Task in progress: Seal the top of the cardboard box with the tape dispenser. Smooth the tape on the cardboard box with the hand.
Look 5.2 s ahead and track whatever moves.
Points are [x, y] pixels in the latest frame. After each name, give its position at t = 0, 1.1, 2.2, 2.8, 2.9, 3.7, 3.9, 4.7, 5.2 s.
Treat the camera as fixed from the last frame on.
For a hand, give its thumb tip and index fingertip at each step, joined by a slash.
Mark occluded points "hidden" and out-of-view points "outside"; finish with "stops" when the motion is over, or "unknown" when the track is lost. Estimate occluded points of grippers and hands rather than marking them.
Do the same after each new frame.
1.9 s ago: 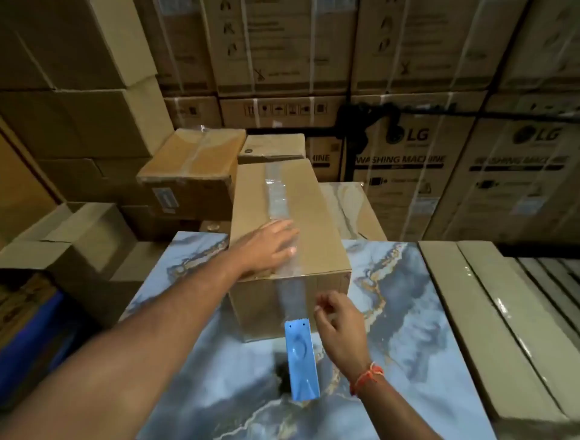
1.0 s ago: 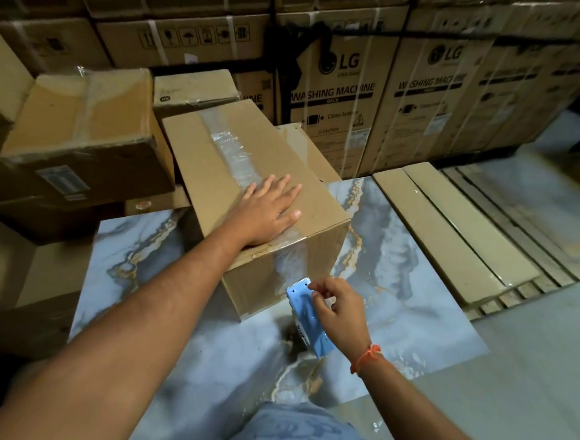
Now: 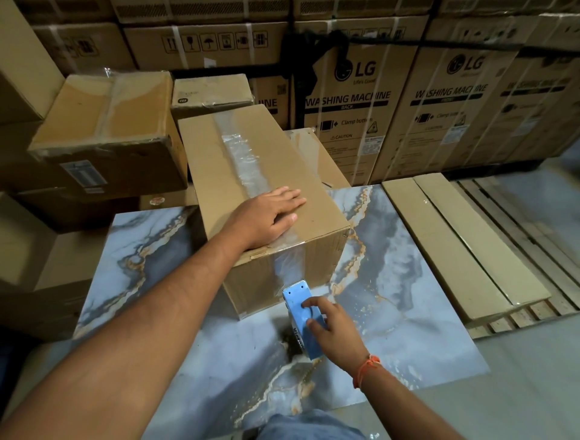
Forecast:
blue tape dispenser with clear tape roll: [303, 320] [307, 337] [319, 351] [320, 342] [320, 340] [317, 327] [316, 325] [340, 322] [390, 319]
right hand: [308, 319]/[302, 307] [312, 335]/[303, 315] [318, 335]/[313, 318] [312, 318]/[308, 308] [310, 315]/[306, 304] [307, 300]/[304, 296] [306, 298]/[303, 298] [338, 335]/[333, 306] [381, 333]/[367, 303]

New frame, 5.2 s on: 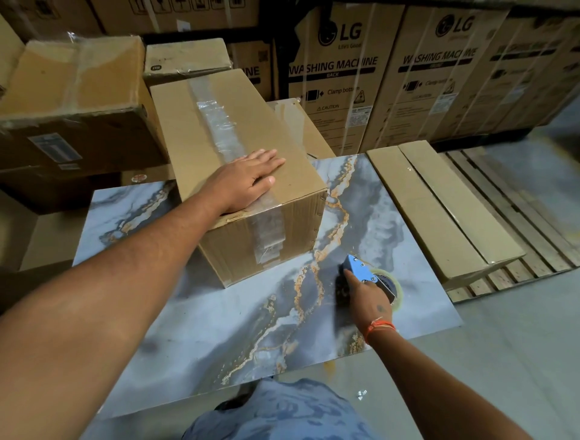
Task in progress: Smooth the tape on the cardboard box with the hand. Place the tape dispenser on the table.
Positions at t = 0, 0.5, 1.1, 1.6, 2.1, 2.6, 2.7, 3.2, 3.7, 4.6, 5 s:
blue tape dispenser with clear tape roll: [372, 281] [372, 280] [367, 288] [367, 288] [367, 288] [367, 288] [367, 288] [367, 288] [370, 284] [354, 293] [354, 291]
left hand: [270, 176]/[283, 155] [271, 178]/[283, 158] [271, 179]/[282, 156] [271, 179]/[282, 157] [270, 179]/[282, 157] [265, 184]/[282, 160] [260, 177]/[270, 149] [254, 197]/[278, 174] [306, 224]/[321, 211] [349, 284]/[340, 275] [355, 285]/[344, 276]
right hand: [361, 293]/[348, 266] [349, 294]/[352, 266] [263, 254]/[291, 227] [243, 251]/[273, 247] [230, 231]/[268, 218] [240, 247]/[273, 239] [241, 246]/[273, 238] [231, 239]/[269, 224] [328, 281]/[331, 265] [382, 292]/[382, 277] [382, 283]/[371, 265]

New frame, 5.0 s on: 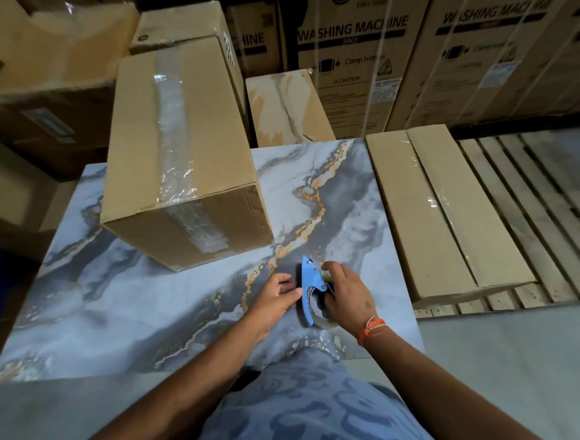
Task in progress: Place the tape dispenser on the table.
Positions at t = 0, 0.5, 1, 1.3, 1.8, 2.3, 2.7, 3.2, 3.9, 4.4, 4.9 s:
blue tape dispenser with clear tape roll: [317, 293] [317, 286] [306, 268] [300, 272] [297, 276] [302, 273] [302, 278] [307, 281] [313, 282] [308, 279] [294, 277]
left hand: [301, 291]/[294, 279] [310, 283]/[304, 279] [308, 278]/[295, 265] [300, 283]/[290, 269] [296, 290]/[289, 246] [295, 283]/[315, 271] [300, 293]/[317, 287] [310, 298]/[325, 295] [305, 297]/[331, 298] [310, 300]/[327, 292] [287, 295]/[304, 293]
right hand: [332, 293]/[324, 271] [326, 286]/[323, 277] [322, 278]/[321, 272] [320, 283]/[318, 280] [315, 285]/[313, 284] [322, 282]/[318, 284] [322, 287]/[322, 286] [330, 264]/[333, 255] [351, 277]/[348, 262] [342, 268]/[334, 267] [316, 257]/[312, 259]

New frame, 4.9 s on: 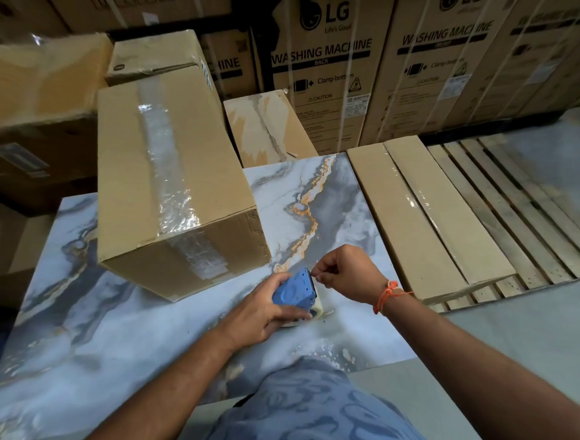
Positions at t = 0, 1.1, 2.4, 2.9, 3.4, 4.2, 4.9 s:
blue tape dispenser with clear tape roll: [297, 295] [326, 280] [336, 291] [318, 298] stops
left hand: [295, 314]/[312, 310] [351, 299]/[331, 270] [340, 308]/[352, 307] [354, 253]/[359, 247] [371, 267]/[373, 268] [366, 259]/[362, 269] [350, 277]/[364, 267]
right hand: [320, 274]/[317, 275] [366, 259]/[360, 261] [410, 262]/[404, 260] [401, 256]/[387, 247] [391, 269]/[396, 246] [374, 285]/[390, 271] [366, 288]/[361, 286]

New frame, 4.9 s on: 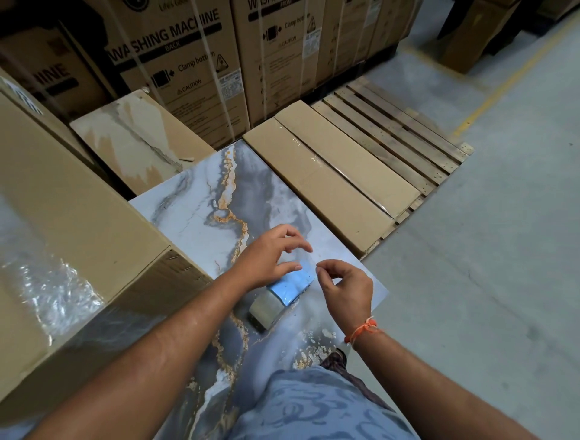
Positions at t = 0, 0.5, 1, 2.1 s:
left hand: [302, 265]/[310, 250] [279, 268]/[289, 272] [287, 264]/[282, 274] [286, 285]/[290, 277]
right hand: [320, 269]/[316, 269] [301, 286]/[298, 287] [298, 287]/[295, 291] [315, 296]/[310, 296]

